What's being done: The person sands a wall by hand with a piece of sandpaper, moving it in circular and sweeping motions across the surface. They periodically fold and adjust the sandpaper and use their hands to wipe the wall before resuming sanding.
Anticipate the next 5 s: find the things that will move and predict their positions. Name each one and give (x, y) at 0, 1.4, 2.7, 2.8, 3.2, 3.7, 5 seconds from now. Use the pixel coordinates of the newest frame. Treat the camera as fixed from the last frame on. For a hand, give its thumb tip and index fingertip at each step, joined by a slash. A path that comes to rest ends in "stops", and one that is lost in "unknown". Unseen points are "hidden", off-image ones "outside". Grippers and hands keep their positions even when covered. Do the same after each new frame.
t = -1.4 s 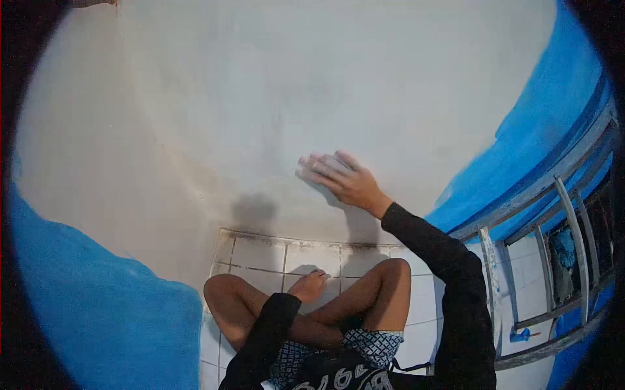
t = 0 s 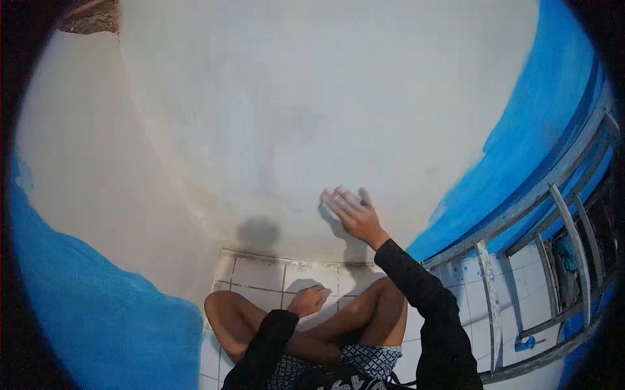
pale blue sandpaper: (342, 203) (356, 208) (324, 156) (311, 167) (292, 180) (278, 156) (264, 193)
right hand: (343, 213)/(327, 198) (363, 212)/(357, 204) (335, 165)/(310, 144) (323, 175)/(294, 159) (306, 190)/(275, 180) (294, 163)/(269, 139) (276, 193)/(255, 177)

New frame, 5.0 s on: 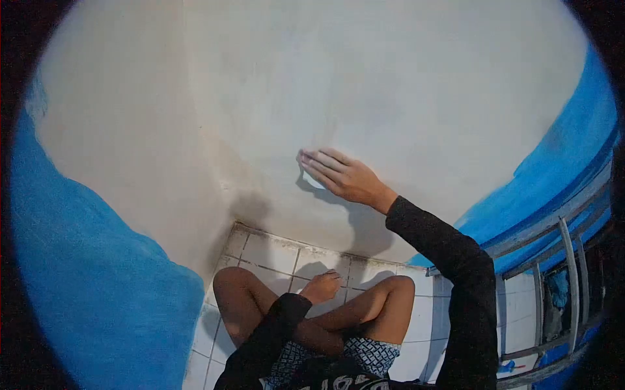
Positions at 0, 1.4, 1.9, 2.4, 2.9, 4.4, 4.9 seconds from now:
pale blue sandpaper: (313, 172) (314, 171) (345, 144) (342, 171) (308, 196) (342, 182) (385, 164)
left hand: (336, 287)/(338, 284) (336, 283)/(337, 278) (315, 253)/(313, 234) (314, 242)/(312, 215) (316, 245)/(308, 219) (310, 247)/(307, 219) (311, 249)/(308, 221)
right hand: (325, 175)/(308, 154) (325, 176)/(307, 159) (356, 152)/(340, 130) (350, 183)/(337, 162) (316, 204)/(299, 187) (353, 192)/(341, 175) (387, 174)/(385, 153)

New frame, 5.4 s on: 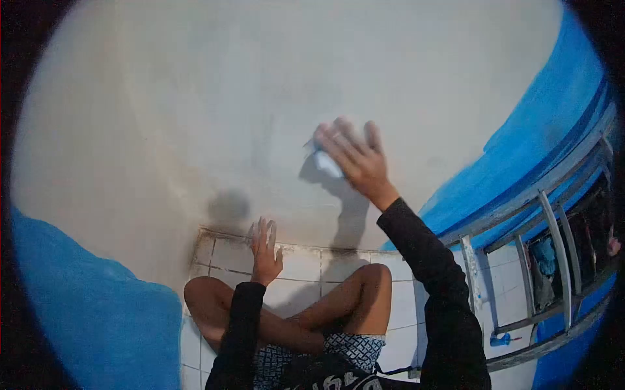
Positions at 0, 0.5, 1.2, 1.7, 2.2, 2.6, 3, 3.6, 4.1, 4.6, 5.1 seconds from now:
pale blue sandpaper: (330, 156) (367, 146) (394, 162) (373, 179) (401, 162) (340, 166) (324, 183) (347, 194) (339, 213) (339, 228) (316, 246)
right hand: (334, 156)/(321, 135) (367, 150)/(367, 126) (382, 168)/(397, 145) (371, 185)/(367, 166) (394, 166)/(400, 146) (336, 178)/(332, 155) (331, 186)/(320, 168) (350, 203)/(341, 181) (349, 219)/(334, 205) (353, 236)/(336, 220) (318, 247)/(314, 248)

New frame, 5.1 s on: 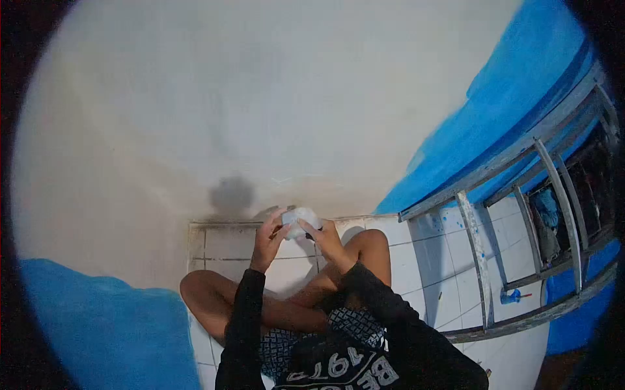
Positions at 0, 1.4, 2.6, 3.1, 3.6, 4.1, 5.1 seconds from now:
pale blue sandpaper: (300, 221) (399, 110) hidden hidden (218, 158) (197, 129) (150, 101)
left hand: (286, 226)/(284, 209) (279, 225)/(278, 218) (275, 227)/(279, 222) (281, 230)/(281, 223) (284, 232)/(285, 224) (281, 234)/(281, 223) (289, 240)/(285, 227)
right hand: (301, 222)/(298, 224) (396, 101)/(421, 80) (278, 75)/(262, 38) (261, 149)/(236, 134) (227, 156)/(198, 143) (206, 128)/(174, 112) (159, 107)/(126, 93)

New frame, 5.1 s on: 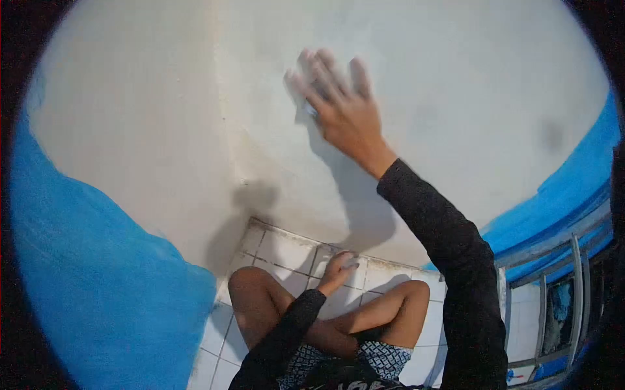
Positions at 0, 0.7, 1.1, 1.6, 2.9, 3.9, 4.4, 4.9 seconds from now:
pale blue sandpaper: (313, 97) (281, 119) (285, 183) (261, 57) (258, 135) (301, 160) (232, 72) (238, 49)
left hand: (356, 269)/(354, 256) (351, 264)/(345, 247) (348, 264)/(342, 249) (347, 267)/(345, 256) (348, 270)/(346, 260) stops
right hand: (317, 107)/(293, 75) (287, 125)/(264, 100) (289, 188)/(265, 170) (261, 60)/(254, 19) (257, 152)/(239, 120) (304, 163)/(282, 141) (240, 69)/(221, 46) (242, 47)/(218, 33)

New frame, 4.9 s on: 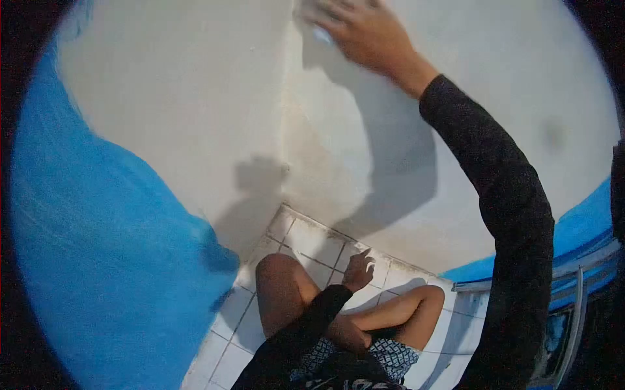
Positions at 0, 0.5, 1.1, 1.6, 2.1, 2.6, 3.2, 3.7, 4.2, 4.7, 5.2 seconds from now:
pale blue sandpaper: (324, 29) (311, 142) (317, 163) (314, 89) (311, 39) (303, 120) (308, 128) (336, 25) (356, 70) (357, 168) (373, 103)
left hand: (372, 268)/(372, 260) (369, 274)/(370, 268) (375, 267)/(371, 260) (386, 274)/(380, 262) (385, 284)/(387, 271) (383, 285)/(384, 272) (380, 276)/(379, 263) (385, 277)/(382, 264) (384, 284)/(384, 268) (379, 289)/(381, 273) (383, 289)/(389, 269)
right hand: (328, 29)/(304, 7) (313, 138)/(291, 124) (320, 160)/(299, 147) (318, 84)/(295, 66) (324, 37)/(295, 18) (316, 123)/(287, 104) (321, 122)/(295, 106) (360, 30)/(343, 1) (377, 72)/(347, 57) (368, 169)/(345, 156) (396, 108)/(375, 82)

